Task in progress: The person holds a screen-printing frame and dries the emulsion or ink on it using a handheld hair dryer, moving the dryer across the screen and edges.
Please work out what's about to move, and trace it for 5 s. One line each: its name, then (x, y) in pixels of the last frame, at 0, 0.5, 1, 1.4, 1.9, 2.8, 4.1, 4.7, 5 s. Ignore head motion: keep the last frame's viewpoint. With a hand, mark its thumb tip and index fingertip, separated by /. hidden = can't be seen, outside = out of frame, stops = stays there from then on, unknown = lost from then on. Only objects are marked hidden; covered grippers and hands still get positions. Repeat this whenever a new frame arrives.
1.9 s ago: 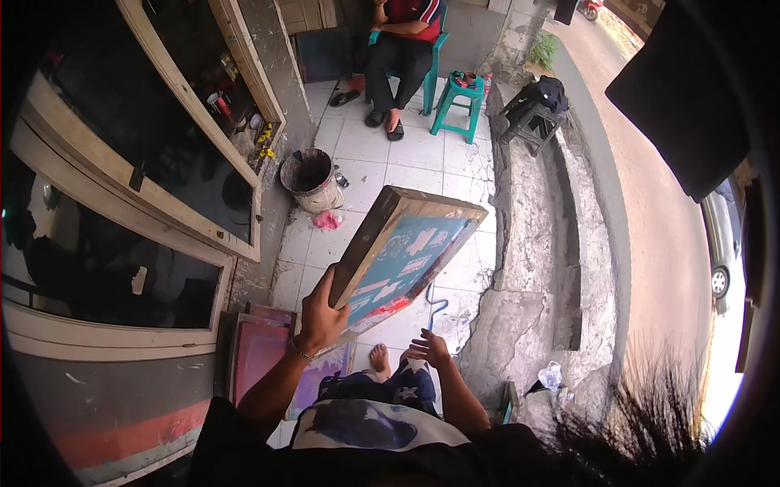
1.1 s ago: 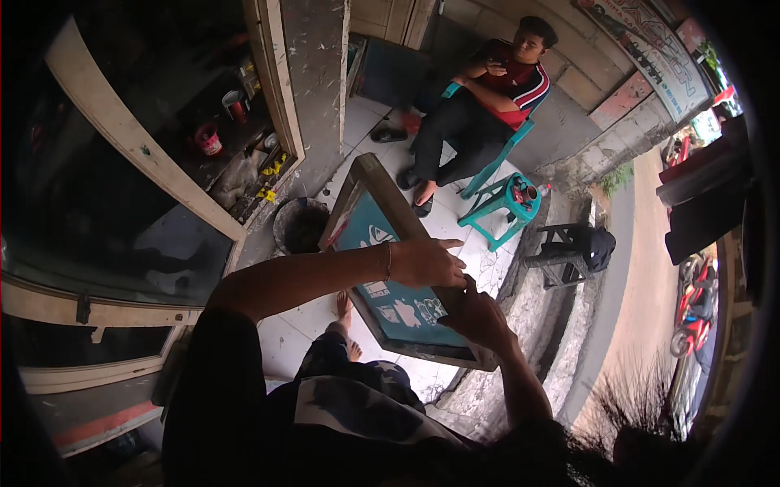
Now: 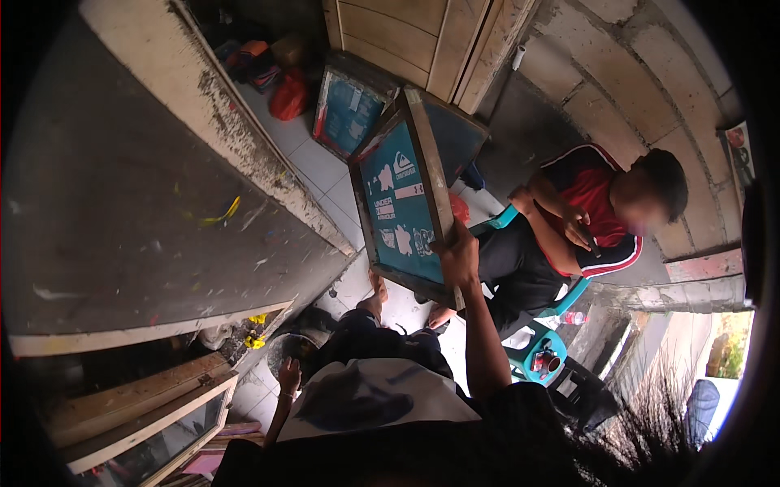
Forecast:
wooden screen-printing frame with blue mesh: (402, 205) (345, 75) (285, 46) (265, 53) (221, 46) (157, 75) (123, 116) stops
left hand: (297, 359)/(291, 357) (310, 239)/(308, 243) (313, 212)/(319, 222) (307, 189)/(320, 192) (214, 102)/(227, 111) (131, 116)/(136, 120) (106, 139)/(105, 146) stops
right hand: (434, 248)/(445, 224) (396, 93)/(396, 84) (326, 35)/(325, 30) (293, 40)/(293, 37) (240, 37)/(243, 33) (190, 49)/(191, 50) (144, 97)/(146, 97) (141, 106)/(144, 104) (139, 105)/(141, 104)

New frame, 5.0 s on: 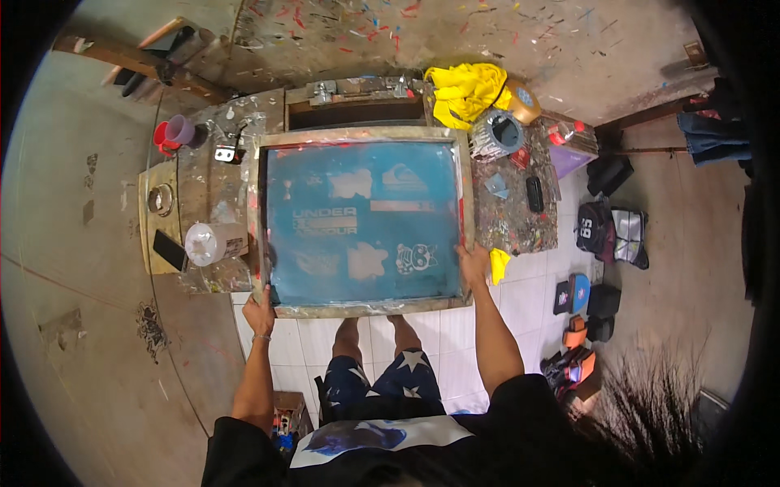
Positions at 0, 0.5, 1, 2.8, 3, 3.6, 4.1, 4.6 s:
wooden screen-printing frame with blue mesh: (362, 222) (360, 218) (357, 216) (348, 221) (346, 218) (345, 221) (351, 218) (350, 216)
left hand: (268, 284)/(263, 294) (266, 279)/(263, 292) (261, 274)/(235, 273) (252, 244)/(243, 242) (250, 245)/(241, 244) (241, 241)/(233, 243) (246, 243)/(238, 244) (240, 240)/(232, 247)
right hand: (458, 246)/(464, 244) (453, 241)/(459, 238) (456, 242)/(467, 233) (450, 238)/(457, 233) (452, 237)/(459, 233) (370, 310)/(381, 295) (369, 311)/(383, 296) (370, 309)/(374, 301)

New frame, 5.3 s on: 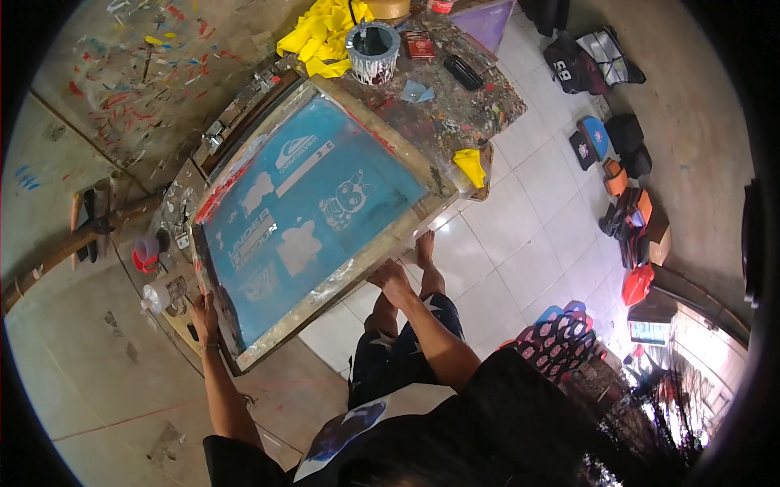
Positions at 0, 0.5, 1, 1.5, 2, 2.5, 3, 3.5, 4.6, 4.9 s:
wooden screen-printing frame with blue mesh: (299, 213) (293, 220) (307, 221) (289, 222) (287, 207) (270, 212) (277, 205) (270, 207) (280, 195) (278, 197)
left hand: (209, 289)/(210, 298) (217, 294)/(217, 303) (231, 296)/(233, 306) (239, 289)/(239, 292) (237, 277)/(237, 278) (238, 279)/(225, 283) (344, 274)/(358, 275) (340, 268)/(352, 273) (237, 292)/(231, 302) (234, 292)/(236, 297)
right hand: (383, 267)/(375, 258) (385, 264)/(374, 258) (468, 233)/(458, 229) (428, 210)/(424, 187) (427, 196)/(422, 175) (388, 169)/(391, 146) (243, 125)/(247, 118) (238, 128)/(249, 121) (388, 199)/(392, 172) (392, 199)/(395, 174)

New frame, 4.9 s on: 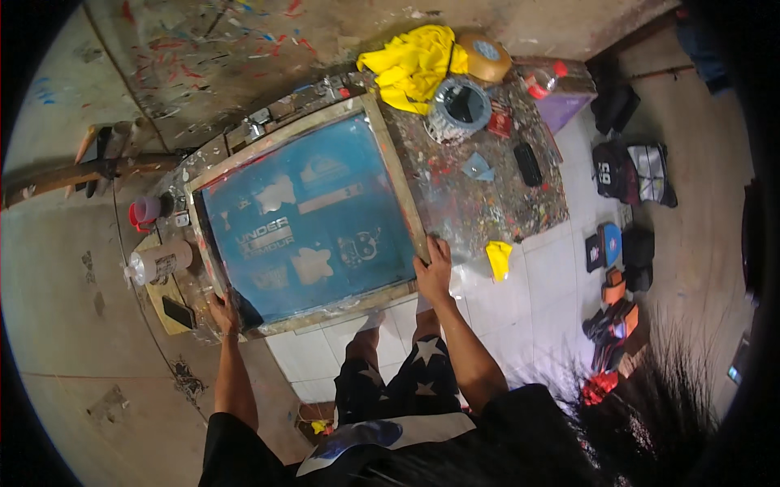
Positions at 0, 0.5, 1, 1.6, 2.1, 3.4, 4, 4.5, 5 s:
wooden screen-printing frame with blue mesh: (305, 217) (299, 221) (282, 227) (228, 285) (228, 285) (271, 239) (231, 410) outside outside
left hand: (224, 288)/(223, 293) (226, 289)/(223, 297) (230, 295)/(218, 298) (203, 385)/(199, 348) (279, 431)/(270, 401) (228, 286)/(223, 291) (219, 378)/(216, 373) outside outside
right hand: (415, 257)/(427, 234) (416, 248)/(426, 225) (405, 233)/(414, 208) (210, 362)/(202, 340) (296, 385)/(307, 389) (416, 219)/(423, 209) (493, 288)/(520, 259) unknown

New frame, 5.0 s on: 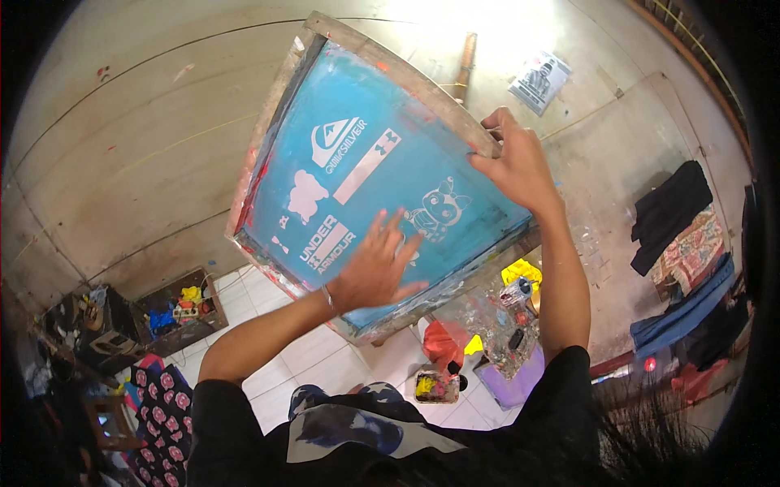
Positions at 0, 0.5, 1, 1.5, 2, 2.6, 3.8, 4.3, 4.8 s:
wooden screen-printing frame with blue mesh: (366, 189) (327, 195) (290, 246) (274, 338) (201, 346) (176, 342) (196, 363) (203, 373) (204, 373)
black hair dryer: hidden hidden hidden hidden hidden (180, 300) (187, 272) (205, 300) (215, 328)
left hand: (421, 282)/(412, 232) (410, 271)/(393, 215) (294, 345)/(282, 331) (333, 450)/(339, 442) (244, 391)/(217, 382) (200, 409)/(186, 407) (188, 408)/(177, 409) (180, 403)/(169, 402) (178, 399)/(166, 405)
right hand: (473, 153)/(485, 126) (443, 155)/(456, 120) (390, 182)/(389, 146) (310, 305)/(291, 294) (248, 332)/(234, 335) (184, 282)/(190, 285) (199, 278)/(200, 264) (218, 300)/(213, 290) (232, 326)/(220, 320)

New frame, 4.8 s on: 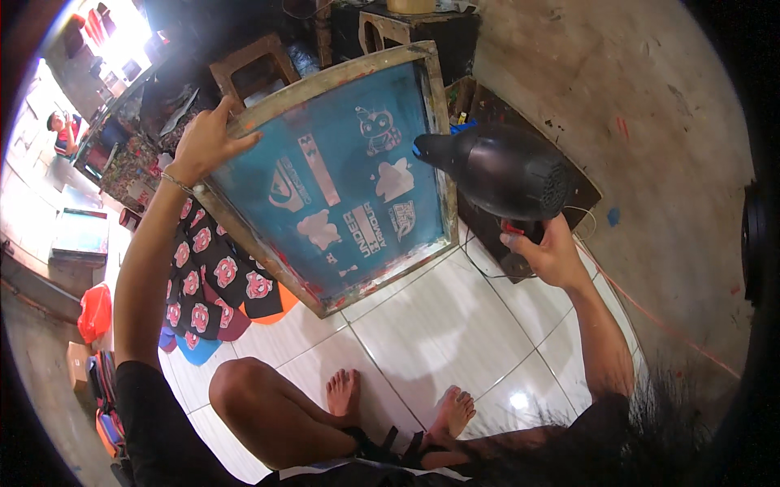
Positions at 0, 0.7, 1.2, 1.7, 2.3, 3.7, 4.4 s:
black hair dryer: (502, 173) (505, 154) (518, 134) (505, 139) (474, 121) (354, 340) (429, 315)
left hand: (253, 132)/(234, 112) (269, 113)/(242, 99) (270, 112)/(244, 98) (271, 112)/(244, 99) (262, 97)/(247, 99) (263, 93)/(241, 111) (254, 94)/(239, 116)
right hand: (507, 238)/(510, 197) (493, 208)/(496, 180) (504, 191)/(508, 166) (502, 193)/(501, 168) (453, 179)/(458, 162) (397, 344)/(393, 323) (468, 329)/(467, 310)

